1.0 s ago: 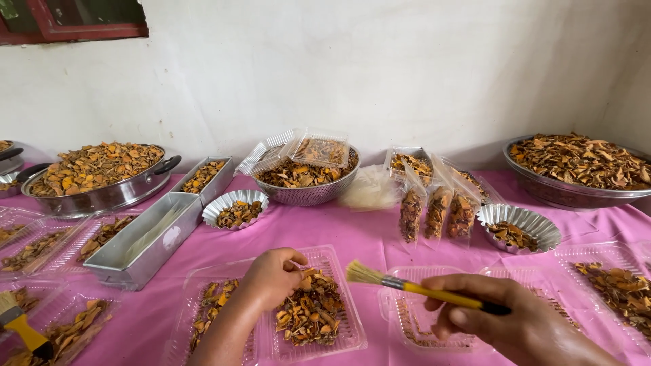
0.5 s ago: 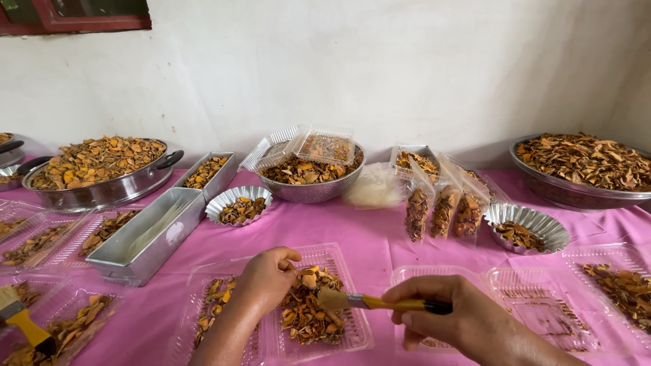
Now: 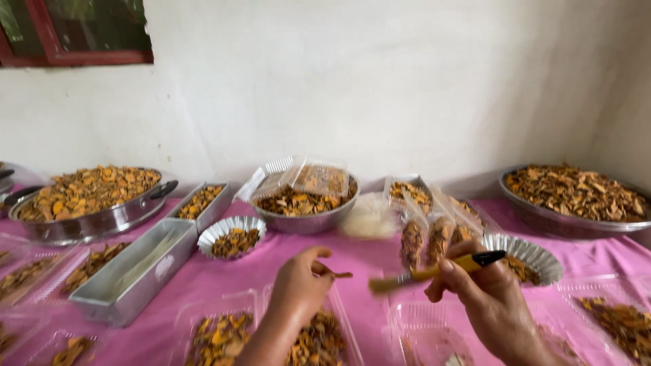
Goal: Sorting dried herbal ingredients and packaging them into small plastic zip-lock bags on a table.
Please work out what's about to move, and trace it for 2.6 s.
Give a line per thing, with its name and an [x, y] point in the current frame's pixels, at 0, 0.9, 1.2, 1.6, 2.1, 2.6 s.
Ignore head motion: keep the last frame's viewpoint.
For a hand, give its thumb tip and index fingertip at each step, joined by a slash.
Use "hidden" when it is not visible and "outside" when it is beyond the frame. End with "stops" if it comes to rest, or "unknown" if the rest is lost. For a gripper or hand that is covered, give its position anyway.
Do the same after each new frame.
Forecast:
yellow-handled paintbrush with black tip: [437, 271] [463, 255] [461, 257] [456, 262] [452, 269] [423, 340]
small dried herb slice: [341, 274] [377, 284] [451, 359] [451, 359] [451, 359] hidden
left hand: [330, 279]/[329, 255] [363, 292]/[362, 260] [399, 344]/[435, 333] outside [295, 332]/[306, 334] [292, 313]/[304, 314]
right hand: [445, 269]/[439, 275] [470, 261]/[459, 256] [462, 257]/[452, 252] [457, 262]/[448, 256] [457, 271]/[444, 263] outside/[407, 361]

